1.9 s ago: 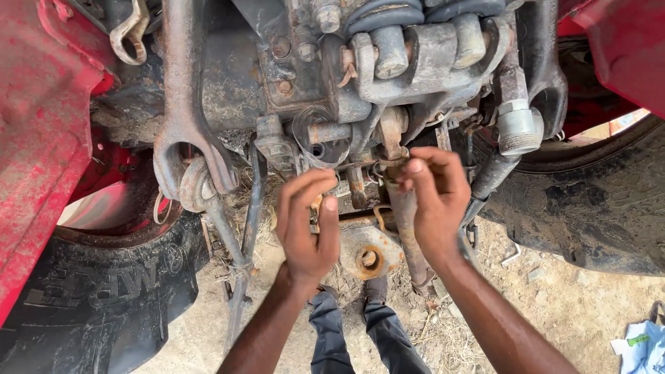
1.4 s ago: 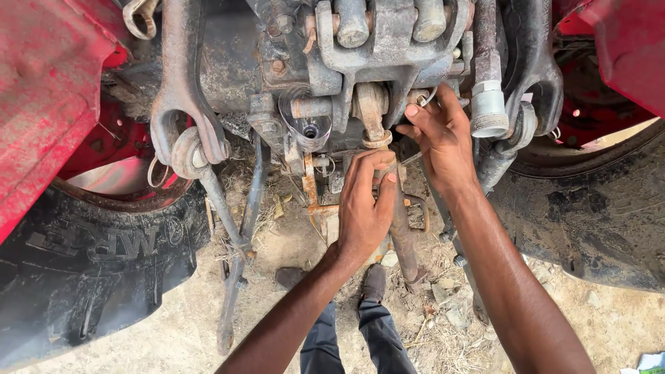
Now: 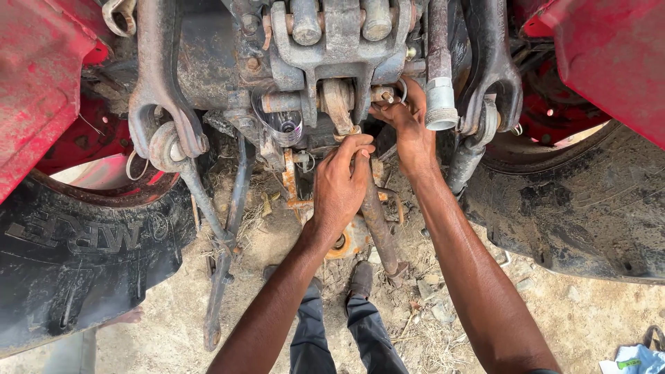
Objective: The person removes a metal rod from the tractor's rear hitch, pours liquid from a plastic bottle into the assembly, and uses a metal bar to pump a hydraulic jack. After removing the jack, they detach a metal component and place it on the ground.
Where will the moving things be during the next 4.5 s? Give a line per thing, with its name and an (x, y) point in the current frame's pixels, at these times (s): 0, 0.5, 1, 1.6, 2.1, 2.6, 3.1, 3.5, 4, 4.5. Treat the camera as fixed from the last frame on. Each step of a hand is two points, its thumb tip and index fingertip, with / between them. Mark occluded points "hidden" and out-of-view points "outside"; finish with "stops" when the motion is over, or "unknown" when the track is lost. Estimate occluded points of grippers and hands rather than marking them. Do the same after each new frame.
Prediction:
rusty top link rod with loop handle: (371, 205) (371, 205) (371, 205) (371, 205) (371, 205) (371, 205) (371, 205) (371, 205) (362, 210) (339, 248)
linchpin with wire ring: (392, 95) (387, 92) (387, 103) (382, 104) (381, 105) (381, 102) (390, 114) (390, 160) (326, 184) (277, 202)
left hand: (364, 151)/(367, 139) (377, 120)/(381, 107) (375, 108)/(382, 97) (382, 115)/(382, 98) (384, 114)/(382, 103) (380, 112)/(374, 104) (379, 108)/(391, 108) (379, 170)/(389, 177) (324, 202)/(322, 187) (248, 182)/(254, 203)
right hand: (393, 109)/(395, 76) (398, 94)/(397, 75) (394, 93)/(390, 95) (393, 97)/(388, 83) (393, 102)/(392, 92) (393, 91)/(393, 84) (399, 91)/(407, 105) (424, 178)/(413, 190) (361, 251)/(368, 230) (335, 310)/(343, 308)

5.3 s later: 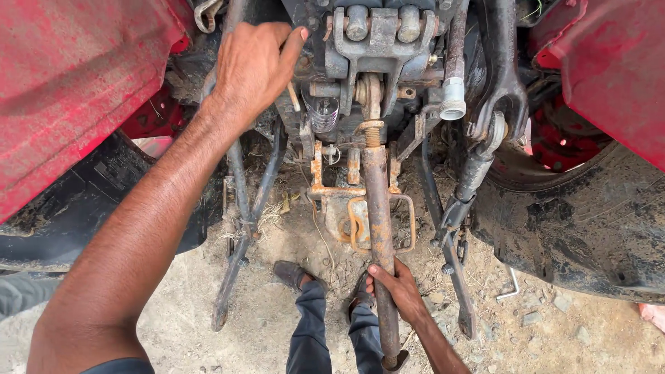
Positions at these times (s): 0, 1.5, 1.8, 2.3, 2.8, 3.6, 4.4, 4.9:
rusty top link rod with loop handle: (380, 223) (374, 211) (377, 204) (382, 211) (387, 208) (356, 211) (371, 217) (382, 199)
thick steel hitch pin: (327, 89) (324, 90) (324, 83) (318, 85) (309, 86) (328, 84) stops
left hand: (305, 38)/(281, 49) (308, 98)/(301, 78) (311, 95)/(296, 77) (303, 94)/(295, 76) (297, 93)/(283, 80) (327, 98)/(302, 81) (335, 94)/(320, 70) (335, 169)/(335, 178)
right hand: (372, 268)/(371, 266) (365, 259)/(375, 269) (365, 261)/(375, 270) (370, 264)/(379, 270) (375, 268)/(387, 274) (355, 261)/(361, 263) (353, 256)/(361, 252) (376, 243)/(384, 244)

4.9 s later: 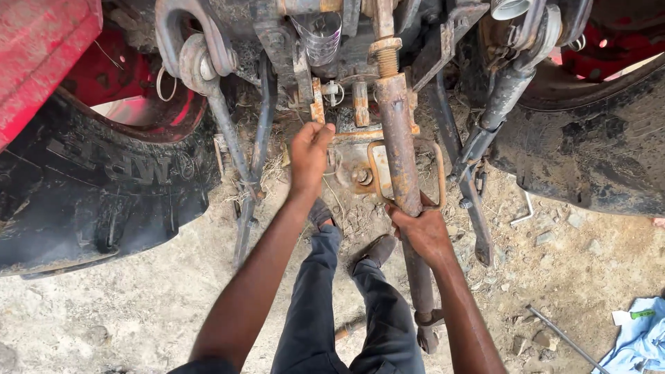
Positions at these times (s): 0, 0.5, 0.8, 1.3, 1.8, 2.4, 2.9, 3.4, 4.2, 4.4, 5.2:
rusty top link rod with loop handle: (403, 168) (382, 172) (364, 167) (358, 178) (367, 176) (378, 178) (399, 182) (388, 172) (390, 167) (378, 173) (385, 179)
thick steel hitch pin: (310, 5) (310, 5) (310, 5) (317, 7) outside outside (317, 0) outside outside outside outside
left hand: (331, 125)/(332, 136) (346, 147)/(345, 138) (293, 63)/(289, 6) (295, 27)/outside (317, 14)/(297, 9) (311, 16)/(300, 9) (310, 23)/(291, 17) outside outside outside outside
right hand: (388, 209)/(396, 207) (363, 206)/(370, 205) (348, 206)/(351, 203) (335, 207)/(337, 208) (346, 205)/(349, 212) (360, 213)/(363, 222) (382, 231)/(389, 233) (375, 217)/(394, 208) (377, 219)/(384, 214) (366, 222)/(383, 213) (362, 230)/(375, 224)

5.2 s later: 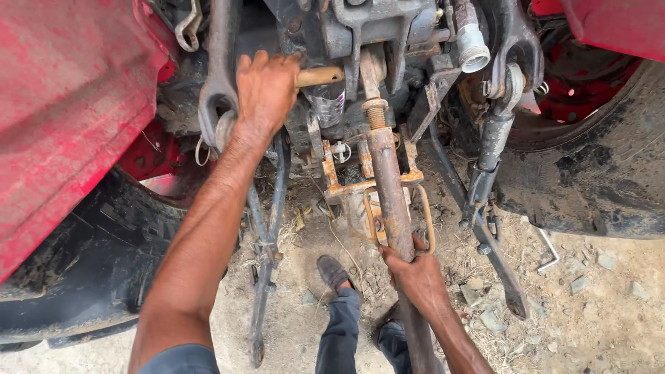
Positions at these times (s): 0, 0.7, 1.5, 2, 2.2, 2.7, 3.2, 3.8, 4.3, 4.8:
rusty top link rod with loop handle: (394, 210) (420, 313) outside outside stops
thick steel hitch pin: (309, 78) (278, 259) outside outside outside outside stops
cut clear plastic bottle: (327, 104) (327, 104) (327, 104) (327, 104) (327, 104) (327, 104) (327, 104) (272, 153) (251, 153) (239, 153)
left hand: (290, 74)/(285, 71) (288, 293)/(274, 294) outside outside outside outside (199, 248)/(171, 208) (226, 169)/(207, 121) (212, 157)/(194, 122) (206, 158)/(177, 123)
right hand: (381, 252)/(392, 247) outside/(411, 364) outside outside outside outside outside/(331, 350) (239, 200)/(264, 179) (273, 195)/(278, 167) (282, 206)/(287, 182)

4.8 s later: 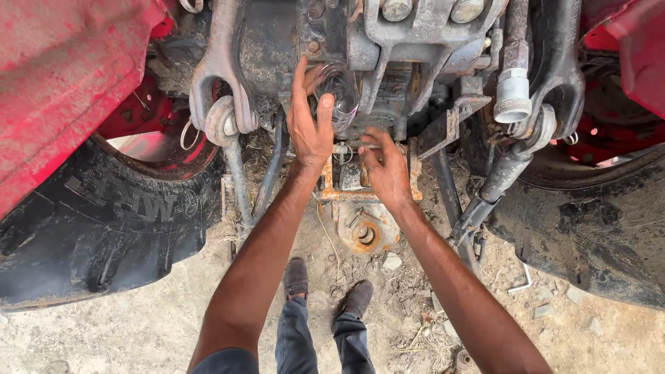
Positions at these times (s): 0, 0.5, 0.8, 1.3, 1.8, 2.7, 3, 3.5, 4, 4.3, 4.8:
cut clear plastic bottle: (338, 96) (336, 93) (339, 96) (331, 135) stops
left hand: (328, 95)/(301, 60) (316, 93)/(305, 62) (317, 93)/(306, 65) (342, 210)/(338, 187) (417, 356)/(447, 318) outside (437, 268)/(465, 299) (510, 312)/(548, 333) outside outside outside
right hand: (361, 149)/(367, 129) (361, 123)/(348, 95) (360, 122)/(350, 93) (397, 239)/(389, 225) outside/(449, 364) (610, 327)/(531, 271) (514, 329)/(443, 271) outside outside outside outside

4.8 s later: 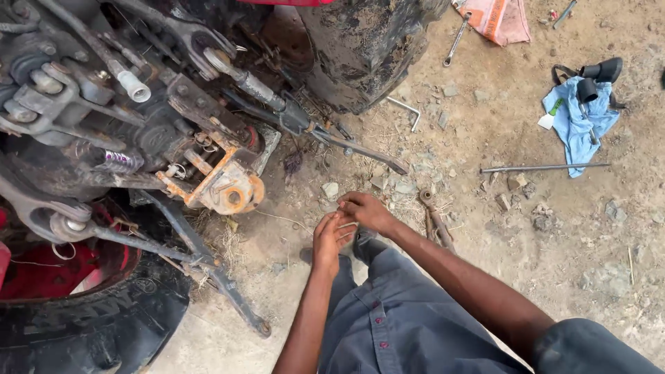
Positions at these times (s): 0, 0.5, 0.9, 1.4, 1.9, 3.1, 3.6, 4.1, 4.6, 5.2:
L-shaped silver metal bar: (406, 107) (406, 107) (387, 112) (376, 127) (387, 174) (248, 224) (299, 178) (280, 198) (250, 217) (289, 198)
left hand: (335, 217)/(345, 213) (367, 178)/(366, 174) (383, 166)/(377, 159) (382, 168)/(373, 164) (386, 167)/(391, 161) (251, 165)/(245, 160) (254, 165)/(257, 164) (253, 156)/(252, 155) (255, 157)/(255, 156) (269, 161)/(268, 160)
right hand: (345, 204)/(341, 204) (390, 163)/(387, 163) (399, 126)/(400, 122) (387, 139)/(391, 137) (387, 177)/(390, 180) (241, 212)/(238, 217) (316, 188)/(317, 190) (280, 199)/(280, 201) (250, 208)/(248, 211) (285, 201)/(285, 201)

